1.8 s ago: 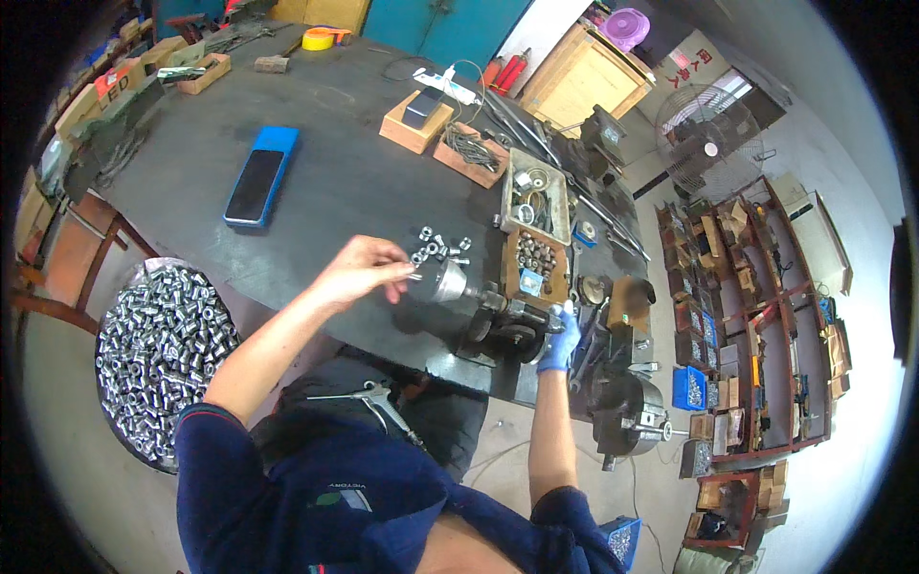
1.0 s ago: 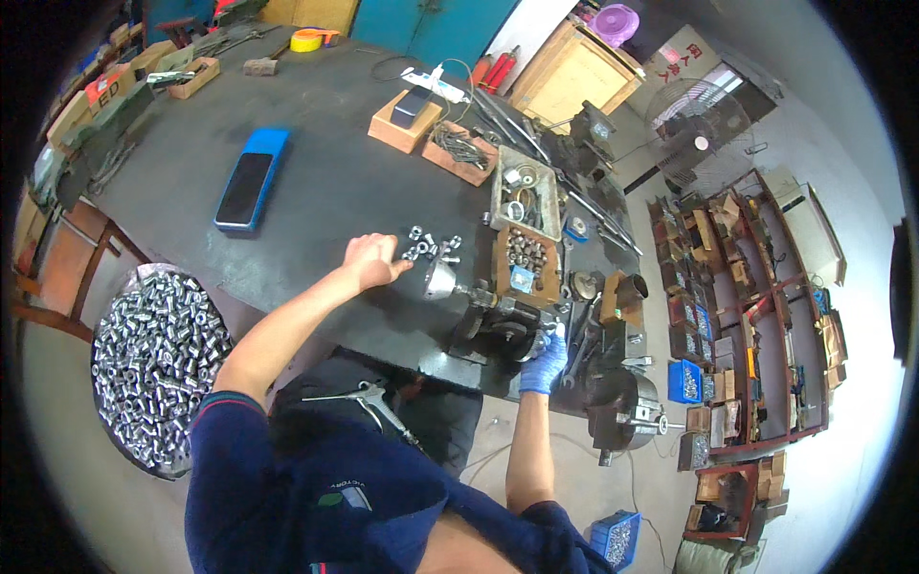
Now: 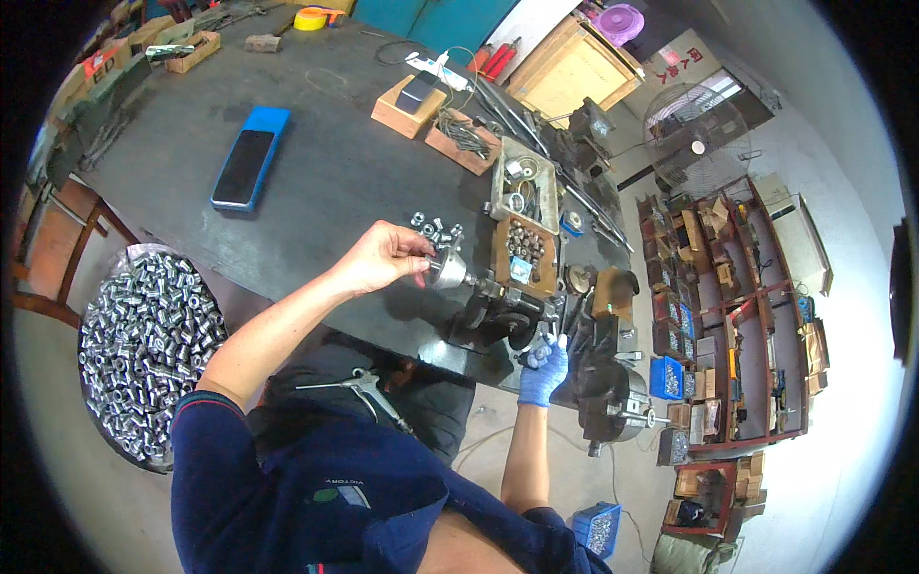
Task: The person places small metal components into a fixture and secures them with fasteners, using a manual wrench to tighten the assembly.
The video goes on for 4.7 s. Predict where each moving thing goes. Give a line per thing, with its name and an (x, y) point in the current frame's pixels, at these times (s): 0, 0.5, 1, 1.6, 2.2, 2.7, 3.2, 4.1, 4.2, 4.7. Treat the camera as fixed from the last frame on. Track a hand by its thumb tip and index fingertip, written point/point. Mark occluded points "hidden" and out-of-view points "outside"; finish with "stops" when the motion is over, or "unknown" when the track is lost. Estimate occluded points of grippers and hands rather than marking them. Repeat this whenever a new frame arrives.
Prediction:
metal crank handle of the fixture: (553, 339) (583, 306) (547, 322) (586, 318) (579, 295) (550, 320) (547, 332) (549, 334) (549, 335) (582, 302)
small shiny metal fitting: (434, 264) (432, 267) (431, 266) (429, 266) (286, 265) hidden hidden hidden hidden hidden
small shiny metal fitting: (421, 238) (421, 238) (421, 238) (421, 238) (421, 238) (421, 238) (425, 246) (432, 262) stops
left hand: (427, 267)/(434, 258) (422, 272)/(435, 257) (428, 272)/(435, 259) (426, 261)/(425, 259) (278, 263)/(276, 257) (347, 239)/(330, 231) (405, 248)/(406, 240) (427, 262)/(431, 255) (427, 262)/(432, 255) (421, 275)/(433, 260)
right hand: (566, 338)/(551, 338) (616, 296)/(594, 294) (556, 323)/(545, 321) (614, 314)/(594, 310) (602, 286)/(588, 284) (561, 319)/(550, 319) (559, 331)/(544, 331) (563, 334)/(548, 335) (564, 335)/(549, 336) (613, 293)/(591, 291)

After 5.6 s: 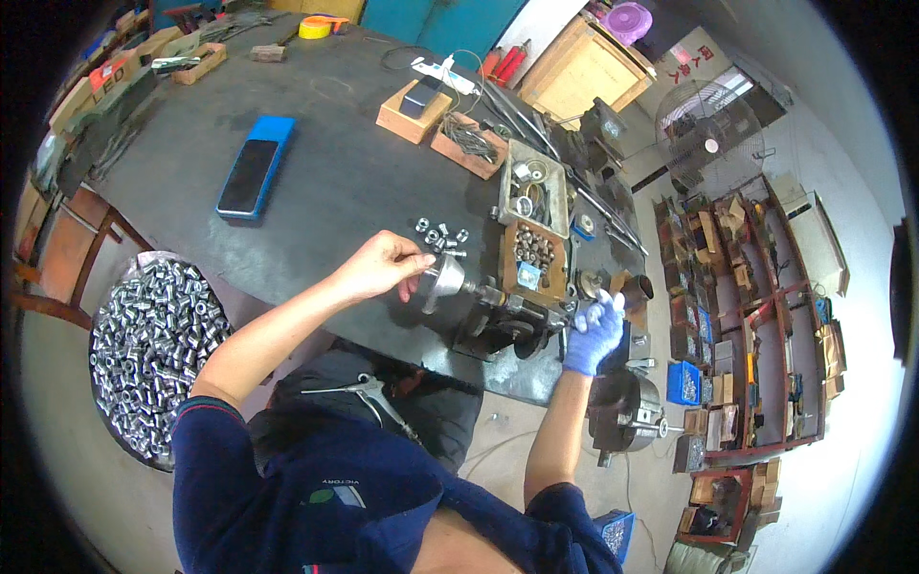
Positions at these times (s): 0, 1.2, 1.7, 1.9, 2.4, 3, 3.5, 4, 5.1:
metal crank handle of the fixture: (593, 306) (560, 325) (558, 341) (557, 339) (567, 352) (565, 342) (588, 297) (556, 334) (584, 297)
small shiny metal fitting: (422, 225) (422, 225) (414, 241) (426, 268) (432, 272) (437, 269) (431, 272) (431, 272) (292, 267)
left hand: (433, 260)/(421, 280) (364, 244)/(363, 223) (409, 248)/(415, 239) (418, 273)/(424, 262) (431, 266)/(435, 266) (432, 268)/(437, 265) (426, 278)/(435, 266) (428, 276)/(435, 267) (282, 263)/(280, 265)
right hand: (621, 300)/(601, 298) (570, 320)/(560, 324) (570, 339)/(554, 341) (572, 337)/(557, 342) (593, 350)/(572, 348) (581, 343)/(562, 344) (611, 287)/(597, 287) (564, 334)/(554, 336) (597, 288)/(583, 290)

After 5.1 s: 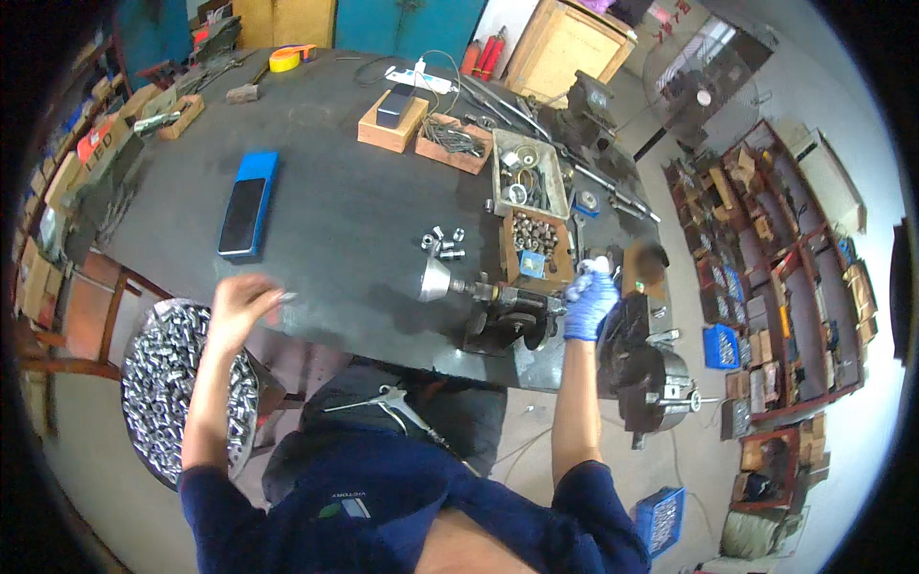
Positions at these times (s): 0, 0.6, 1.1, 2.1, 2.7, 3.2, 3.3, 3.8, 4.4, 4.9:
metal crank handle of the fixture: (589, 276) (561, 312) (569, 326) (579, 332) (587, 273) (564, 309) (567, 325) (596, 316) (598, 320) (564, 290)
small shiny metal fitting: (427, 241) (427, 241) (401, 253) (420, 281) (420, 278) (422, 280) (423, 284) (419, 280) hidden hidden
left hand: (277, 295)/(276, 297) (404, 239)/(390, 229) (397, 256)/(401, 251) (416, 277)/(419, 282) (412, 279)/(417, 269) (418, 277)/(422, 276) (420, 278)/(424, 276) (414, 286)/(419, 281) (424, 268)/(417, 273) (419, 259)/(416, 288)
right hand: (601, 265)/(588, 269) (575, 305)/(564, 309) (580, 323)/(565, 324) (607, 327)/(585, 327) (607, 259)/(593, 264) (572, 309)/(564, 303) (575, 316)/(567, 316) (632, 300)/(605, 304) (636, 311)/(611, 311) (572, 274)/(563, 282)

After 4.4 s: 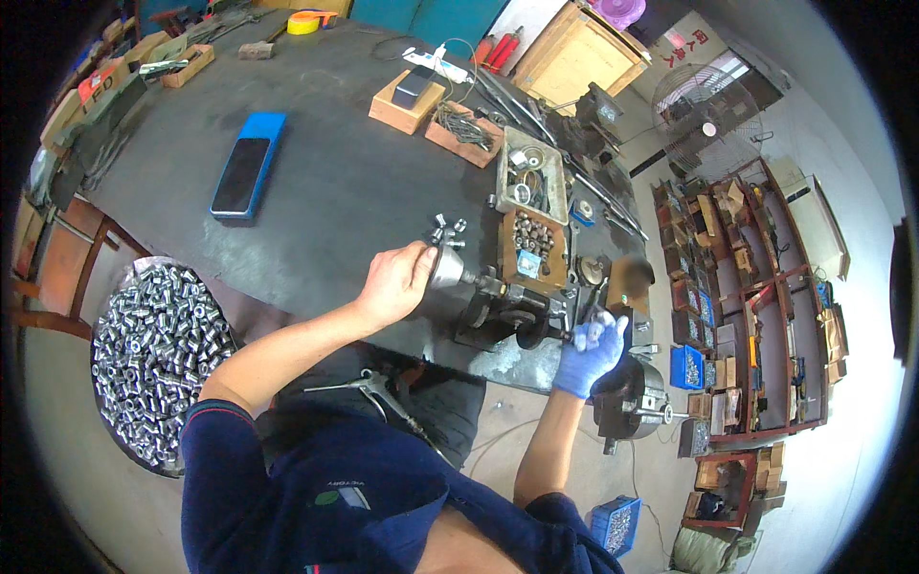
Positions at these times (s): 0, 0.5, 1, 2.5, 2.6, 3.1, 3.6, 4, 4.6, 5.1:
metal crank handle of the fixture: (592, 329) (557, 295) (561, 340) (558, 333) (560, 333) (586, 336) (560, 297) (571, 348) (581, 348) (591, 295)
small shiny metal fitting: (438, 235) (438, 235) (438, 235) (417, 259) (430, 265) (430, 266) (431, 263) (429, 264) stops
left hand: (437, 254)/(427, 259) (434, 244)/(423, 273) (403, 242)/(391, 274) (411, 260)/(415, 251) (422, 263)/(428, 254) (425, 272)/(437, 256) (433, 256)/(435, 260) (432, 262)/(428, 265) (433, 251)/(424, 258) (430, 245)/(423, 252)
right hand: (629, 325)/(606, 322) (568, 281)/(558, 287) (575, 334)/(561, 336) (573, 331)/(557, 333) (575, 330)/(558, 332) (618, 326)/(594, 326) (570, 287)/(557, 293) (599, 339)/(578, 344) (611, 335)/(589, 341) (619, 286)/(604, 294)

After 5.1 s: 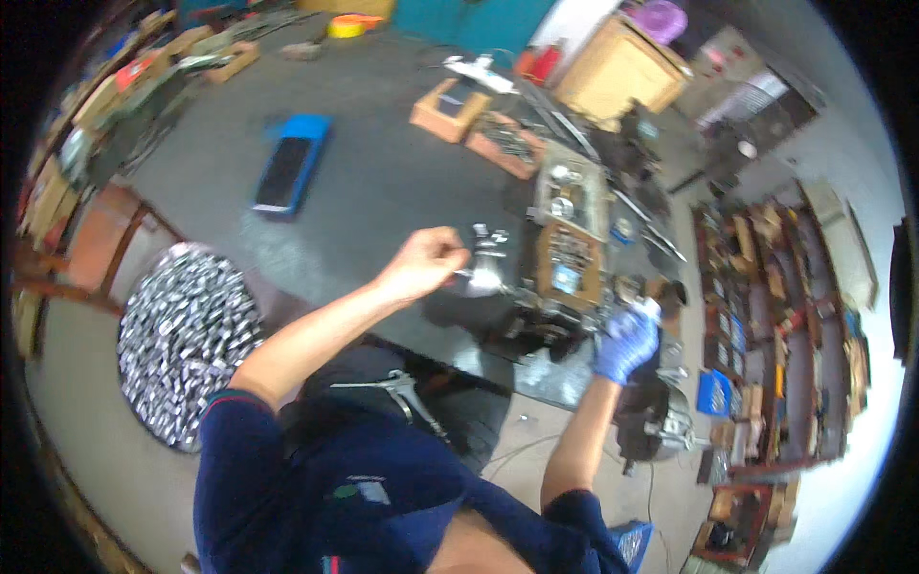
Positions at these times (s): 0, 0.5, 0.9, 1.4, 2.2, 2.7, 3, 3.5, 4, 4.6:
metal crank handle of the fixture: (626, 316) (593, 346) (588, 345) (585, 353) (590, 353) (595, 360) (630, 330) (591, 326) (626, 343) (628, 316)
small shiny metal fitting: (487, 243) (487, 243) (487, 243) (476, 250) (453, 266) (471, 271) (470, 273) (470, 274) (468, 274) (313, 271)
left hand: (471, 254)/(464, 260) (227, 278)/(225, 279) (253, 263)/(254, 254) (482, 264)/(482, 254) (448, 266)/(452, 259) (465, 275)/(475, 267) (463, 282)/(474, 268) (467, 279)/(474, 269) (468, 257)/(454, 284) (300, 269)/(292, 287)
right hand: (654, 308)/(639, 315) (611, 336)/(599, 339) (600, 341)/(590, 342) (599, 348)/(586, 351) (605, 351)/(588, 353) (616, 357)/(597, 361) (658, 320)/(639, 323) (600, 322)/(585, 315) (655, 336)/(635, 338) (646, 310)/(636, 309)

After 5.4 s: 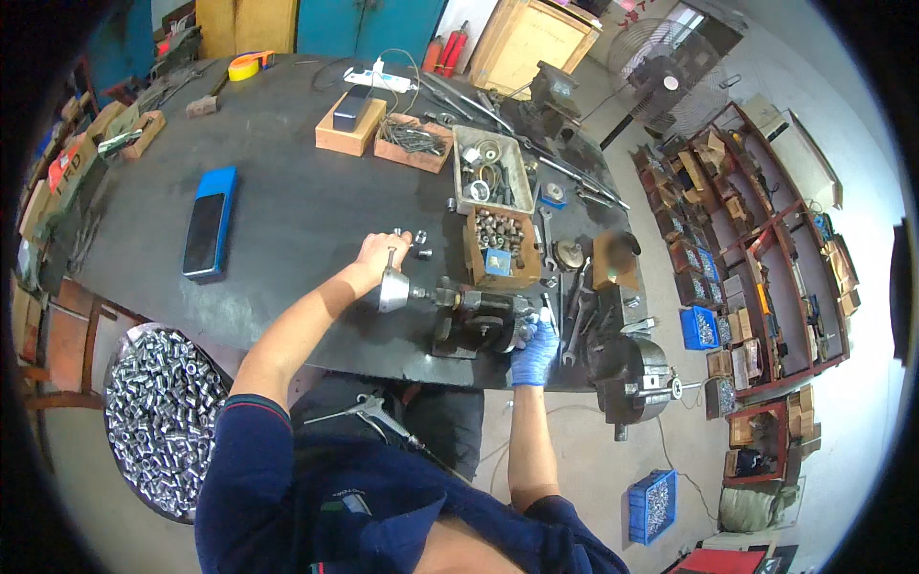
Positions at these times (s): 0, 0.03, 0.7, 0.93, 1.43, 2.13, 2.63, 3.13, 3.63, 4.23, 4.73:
metal crank handle of the fixture: (538, 316) (539, 318) (545, 324) (553, 337) (548, 279) (570, 289) (544, 276) (543, 337) (537, 318) (541, 320) (547, 334)
silver conical chuck: (395, 290) (395, 290) (395, 290) (398, 289) (414, 287) (392, 291) stops
small shiny metal fitting: (397, 263) (396, 264) (383, 286) (382, 286) (385, 287) (378, 288) (360, 287) hidden hidden hidden hidden
small shiny metal fitting: (398, 232) (398, 232) (398, 232) (398, 232) (398, 232) (398, 232) (398, 232) (398, 232) (386, 234) (374, 290) (377, 287)
left hand: (401, 259)/(400, 248) (398, 264)/(397, 252) (377, 289)/(384, 277) (377, 293)/(384, 277) (380, 297)/(386, 281) (379, 272)/(370, 297) (354, 281)/(353, 281) (181, 362)/(171, 349) (394, 242)/(383, 237) (371, 284)/(377, 275) (372, 284)/(377, 281)
right hand: (549, 310)/(537, 319) (550, 311)/(537, 321) (562, 318)/(544, 326) (575, 326)/(554, 335) (557, 266)/(543, 276) (598, 276)/(579, 283) (553, 264)/(542, 275) (557, 330)/(545, 337) (547, 311)/(536, 320) (552, 315)/(542, 322) (560, 324)/(542, 334)

